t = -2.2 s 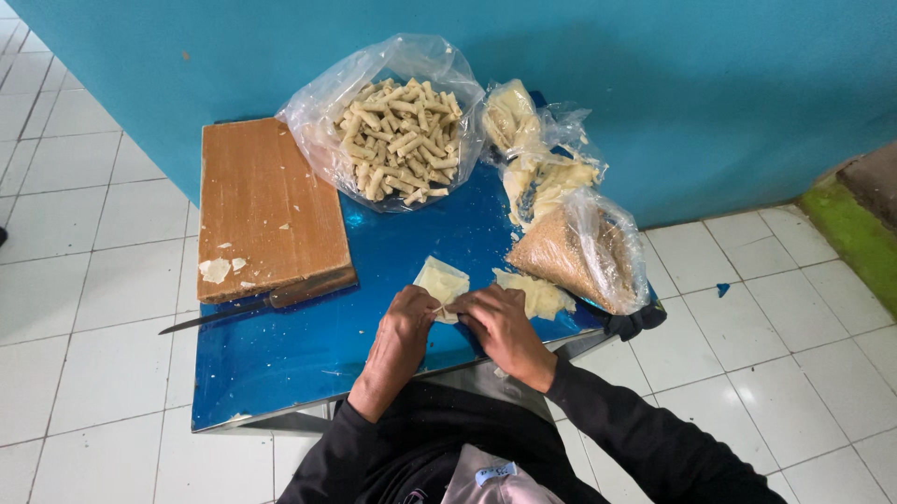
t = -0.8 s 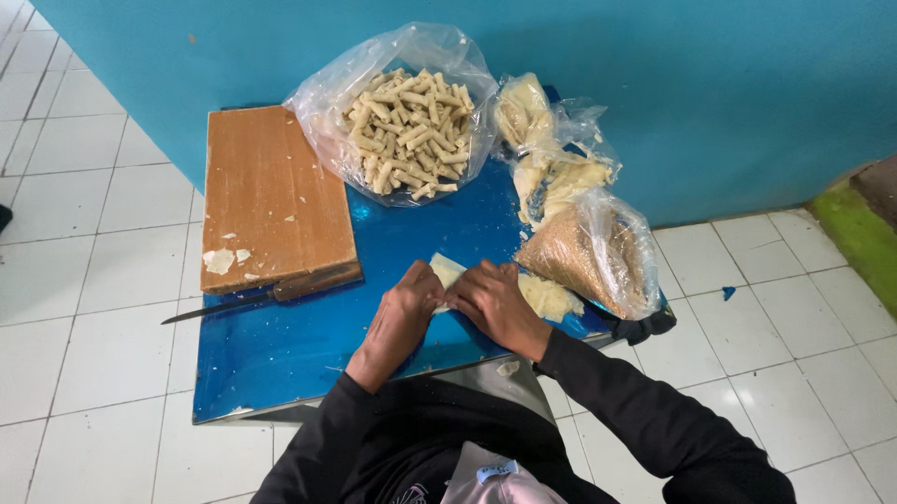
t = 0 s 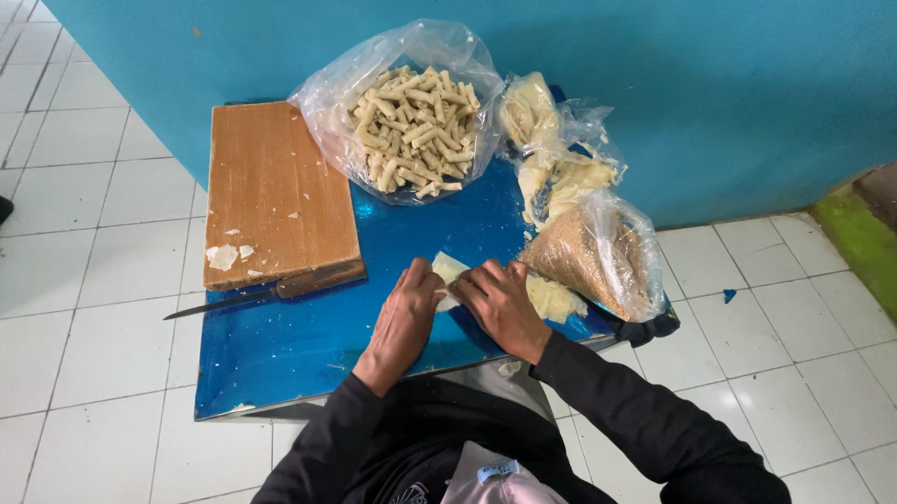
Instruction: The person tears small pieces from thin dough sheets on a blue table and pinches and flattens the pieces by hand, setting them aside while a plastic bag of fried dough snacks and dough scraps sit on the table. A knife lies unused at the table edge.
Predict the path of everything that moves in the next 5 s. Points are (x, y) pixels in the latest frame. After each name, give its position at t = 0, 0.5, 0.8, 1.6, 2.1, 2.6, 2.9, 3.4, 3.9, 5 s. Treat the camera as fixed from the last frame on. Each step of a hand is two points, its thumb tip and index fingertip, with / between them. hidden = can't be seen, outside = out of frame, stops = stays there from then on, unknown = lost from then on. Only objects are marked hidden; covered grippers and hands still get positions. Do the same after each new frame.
left hand: (441, 295)/(441, 285) (435, 303)/(432, 281) (432, 307)/(417, 297) (423, 293)/(418, 296) (427, 296)/(418, 283) (425, 297)/(415, 280) (425, 294)/(415, 275) (438, 293)/(429, 270) (440, 301)/(436, 273) (442, 295)/(444, 287)
right hand: (460, 296)/(457, 286) (475, 304)/(449, 274) (450, 284)/(439, 269) (543, 118)/(534, 107) (623, 270)/(613, 263) (623, 271)/(615, 269) (619, 231)/(621, 232) (445, 291)/(447, 287) (504, 296)/(475, 282) (451, 276)/(459, 276)

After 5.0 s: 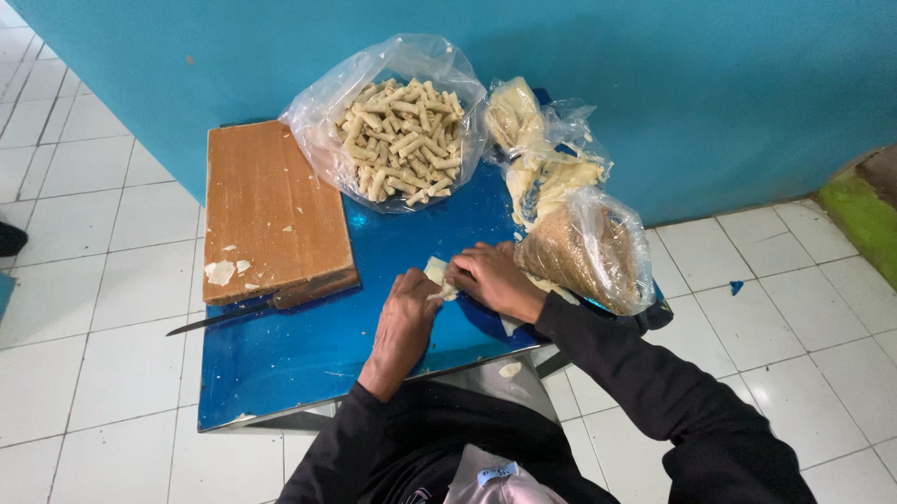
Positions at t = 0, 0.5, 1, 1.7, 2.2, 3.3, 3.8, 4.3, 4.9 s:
thin pale dough wrapper: (440, 280) (440, 279) (439, 280) (437, 271) (447, 256) hidden hidden hidden hidden
left hand: (439, 300)/(441, 292) (437, 297)/(435, 293) (429, 297)/(433, 285) (436, 322)/(431, 295) (440, 320)/(435, 297) (426, 289)/(418, 281) (426, 287)/(414, 271) (433, 282)/(421, 264) (436, 291)/(433, 268)
right hand: (448, 281)/(456, 280) (452, 299)/(449, 287) (444, 292)/(444, 285) (458, 277)/(432, 257) (452, 262)/(433, 224) (608, 245)/(598, 242) (606, 237)/(599, 237) (441, 284)/(447, 278) (493, 294)/(461, 275)

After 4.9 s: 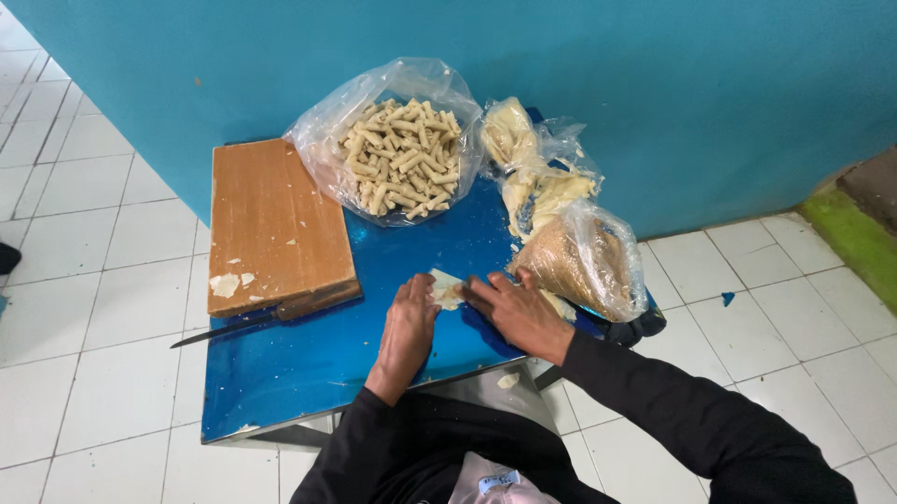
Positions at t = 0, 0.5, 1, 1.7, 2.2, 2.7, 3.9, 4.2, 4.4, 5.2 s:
thin pale dough wrapper: (444, 291) (447, 288) (443, 288) (441, 285) (439, 283) (437, 283) (431, 266) (431, 265) (429, 273) hidden
left hand: (435, 303)/(432, 281) (428, 294)/(432, 282) (432, 299)/(437, 289) (431, 287)/(433, 283) (434, 295)/(435, 289) (437, 297)/(435, 285) (383, 323)/(376, 309) (377, 328)/(370, 314) (377, 328)/(370, 315) (411, 345)/(404, 317)
right hand: (491, 305)/(459, 288) (503, 307)/(474, 291) (464, 301)/(454, 289) (451, 285)/(441, 280) (445, 294)/(445, 287) (444, 288)/(445, 286) (451, 270)/(423, 246) (436, 272)/(425, 262) (431, 280)/(429, 274) (573, 202)/(573, 209)

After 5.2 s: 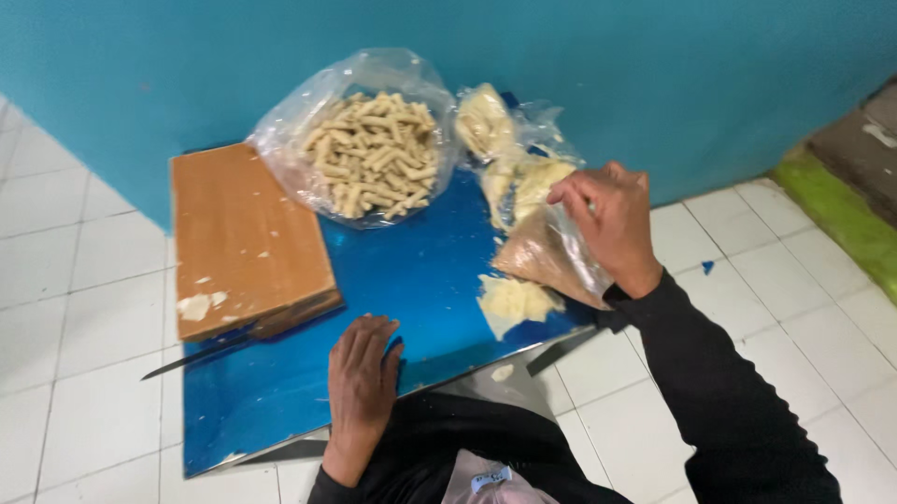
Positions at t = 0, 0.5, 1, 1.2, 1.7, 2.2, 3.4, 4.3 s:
ragged pale dough wrapper: (499, 308) (499, 308) (491, 309) (485, 305) (427, 309) (415, 291) (417, 295) (418, 298)
left hand: (401, 348)/(392, 320) (458, 323)/(441, 276) (466, 324)/(454, 290) (480, 325)/(463, 297) (415, 298)/(415, 291) (416, 279)/(422, 269) (404, 300)/(386, 270) (394, 293)/(380, 267)
right hand: (555, 189)/(556, 196) (502, 300)/(496, 291) (500, 294)/(487, 279) (492, 299)/(489, 289) (529, 183)/(528, 184) (510, 193)/(503, 199) (450, 299)/(430, 282) (476, 281)/(455, 280)

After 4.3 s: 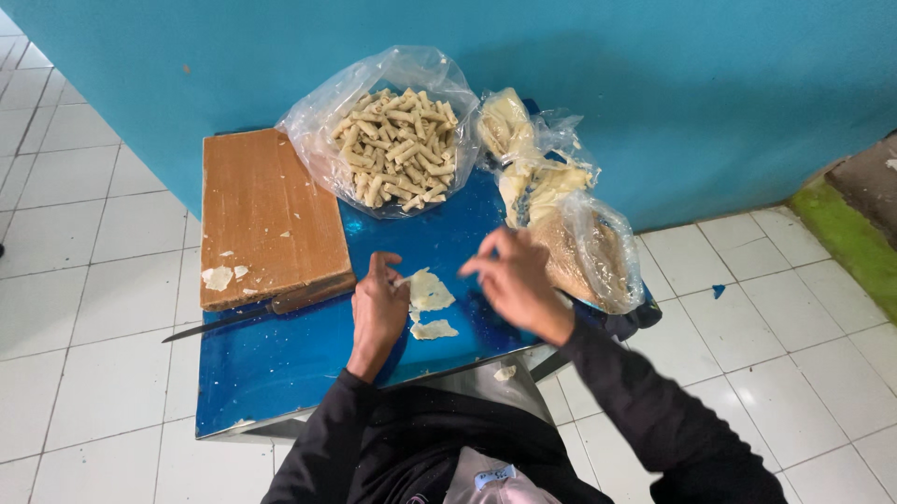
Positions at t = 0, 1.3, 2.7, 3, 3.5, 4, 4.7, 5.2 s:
left hand: (404, 285)/(393, 259) (408, 315)/(410, 306) (414, 307)/(409, 290) (412, 306)/(407, 287) (408, 299)/(408, 288) (420, 309)/(420, 287) (419, 295)/(416, 290) (416, 292)/(417, 290)
right hand: (485, 279)/(465, 276) (609, 286)/(604, 278) (469, 315)/(432, 298) (476, 324)/(455, 314) (456, 305)/(459, 301) (446, 323)/(437, 309) (434, 305)/(432, 297) (428, 311)/(432, 301)

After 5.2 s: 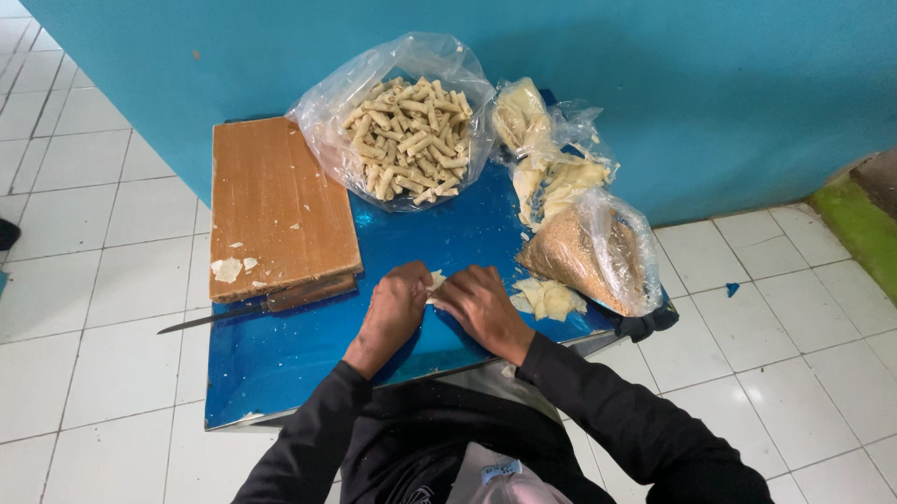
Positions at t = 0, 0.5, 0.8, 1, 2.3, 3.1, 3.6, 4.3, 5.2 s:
ragged pale dough wrapper: (436, 287) (435, 284) (435, 284) (436, 283) (436, 281) (435, 274) (455, 240) (442, 290) (443, 291)
left hand: (425, 286)/(426, 284) (430, 291)/(427, 284) (427, 292)/(427, 284) (427, 287)/(426, 281) (429, 285)/(428, 275) (425, 282)/(433, 267) (407, 285)/(408, 257) (438, 298)/(440, 275) (442, 299)/(439, 275)
right hand: (437, 305)/(442, 296) (438, 300)/(442, 289) (436, 293)/(444, 286) (437, 293)/(445, 283) (448, 285)/(450, 276) (448, 280)/(445, 265) (462, 240)/(461, 234) (454, 280)/(446, 281) (456, 296)/(456, 280)

